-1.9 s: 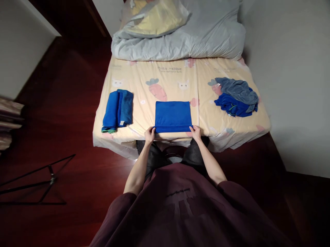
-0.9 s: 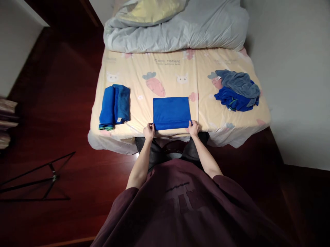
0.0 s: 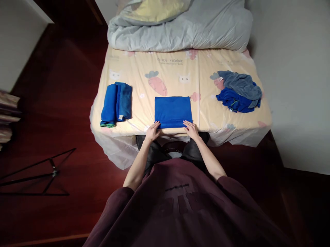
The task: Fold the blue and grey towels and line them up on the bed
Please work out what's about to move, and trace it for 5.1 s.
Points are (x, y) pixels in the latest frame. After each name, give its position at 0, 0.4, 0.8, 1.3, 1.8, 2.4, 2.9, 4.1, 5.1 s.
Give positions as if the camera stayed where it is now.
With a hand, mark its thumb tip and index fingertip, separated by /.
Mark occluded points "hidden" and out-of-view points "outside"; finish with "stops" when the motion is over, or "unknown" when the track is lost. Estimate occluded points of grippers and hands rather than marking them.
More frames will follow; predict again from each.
left hand: (160, 131)/(162, 123) (156, 131)/(161, 122) (157, 123)/(158, 121) (155, 119)/(155, 120) (154, 119)/(154, 120) (155, 119)/(154, 120) (155, 120)/(154, 120) (155, 122)/(153, 120) (158, 127)/(157, 120)
right hand: (184, 127)/(181, 123) (191, 126)/(187, 120) (191, 122)/(189, 119) (191, 118)/(193, 121) (191, 118)/(192, 121) (189, 119)/(192, 121) (189, 120)/(191, 121) (190, 123)/(192, 123) (192, 126)/(189, 119)

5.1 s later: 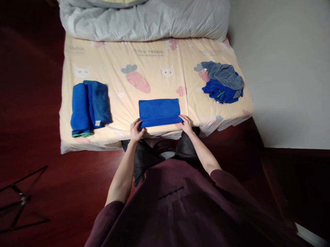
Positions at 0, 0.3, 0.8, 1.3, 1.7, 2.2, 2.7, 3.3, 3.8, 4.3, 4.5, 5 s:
left hand: (145, 128)/(143, 121) (141, 127)/(142, 120) (140, 122)/(140, 122) (137, 121)/(138, 125) (139, 122)/(139, 125) (140, 124)/(138, 118) (143, 124)/(141, 116) (143, 126)/(141, 116) (140, 123)/(140, 118) (139, 121)/(140, 122) (138, 120)/(139, 123) (137, 119)/(138, 124)
right hand: (182, 123)/(178, 116) (182, 122)/(178, 115) (180, 118)/(179, 118) (179, 116)/(182, 121) (179, 116)/(183, 122) (178, 117)/(182, 122) (179, 118)/(180, 117) (177, 122)/(177, 113) (180, 119)/(177, 113) (179, 116)/(179, 117) stops

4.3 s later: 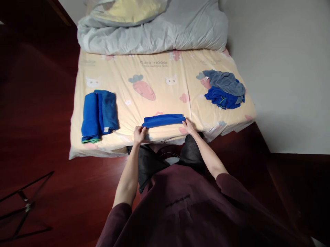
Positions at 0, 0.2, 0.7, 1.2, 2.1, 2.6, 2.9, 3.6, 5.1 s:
blue towel: (164, 121) (164, 121) (164, 124) (163, 124) (164, 123) (162, 123) (162, 122) (164, 109) (120, 113)
left hand: (145, 127)/(145, 128) (144, 126)/(144, 129) (143, 126)/(143, 130) (145, 127)/(145, 131) (150, 133)/(151, 121) (167, 129)/(166, 129) (161, 120)/(162, 123) (165, 109)/(161, 109) (121, 115)/(112, 108)
right hand: (183, 122)/(183, 123) (183, 120)/(183, 124) (182, 119)/(183, 126) (182, 121)/(183, 125) (181, 127)/(175, 119) (179, 123)/(175, 119) (180, 122)/(175, 119) (159, 125)/(159, 113) (114, 125)/(116, 115)

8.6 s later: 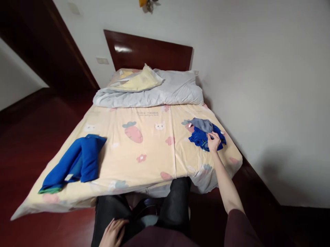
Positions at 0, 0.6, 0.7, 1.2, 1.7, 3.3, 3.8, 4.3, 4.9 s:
grey towel with white lettering: (202, 126) (149, 191) (140, 199) (113, 218) (90, 241) outside outside (68, 236) (132, 191)
left hand: (125, 230)/(132, 225) (156, 223)/(159, 212) (159, 232)/(163, 214) (115, 216)/(118, 217) (129, 241)/(132, 234) outside unknown
right hand: (209, 134)/(207, 133) (159, 225)/(157, 225) (162, 219)/(161, 223) outside (125, 240)/(132, 246) outside (186, 194)/(182, 192) (205, 178)/(203, 177) (205, 143)/(205, 144)

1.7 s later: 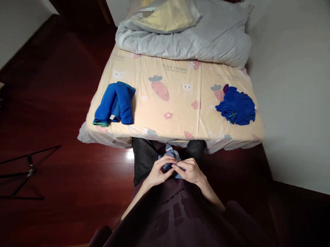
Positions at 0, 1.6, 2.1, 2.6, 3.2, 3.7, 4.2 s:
grey towel with white lettering: (171, 158) (125, 162) (139, 156) (161, 149) (181, 135) (186, 99) (182, 115)
left hand: (175, 167)/(177, 164) (67, 155)/(63, 157) unknown
right hand: (173, 166)/(175, 171) (181, 173)/(176, 172) (214, 152)/(210, 149) (241, 144)/(236, 143) (246, 113)/(245, 114) (249, 111)/(248, 107) (219, 134)/(216, 133)

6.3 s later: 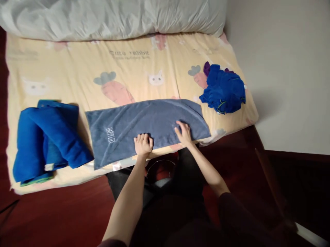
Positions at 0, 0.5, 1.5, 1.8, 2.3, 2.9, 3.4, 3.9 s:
right hand: (177, 127)/(176, 118) (195, 99)/(197, 101) (188, 107)/(188, 100) (190, 118)/(190, 109) (194, 123)/(194, 114) (153, 109)/(152, 100) (175, 105)/(178, 97) (181, 100)/(184, 94)

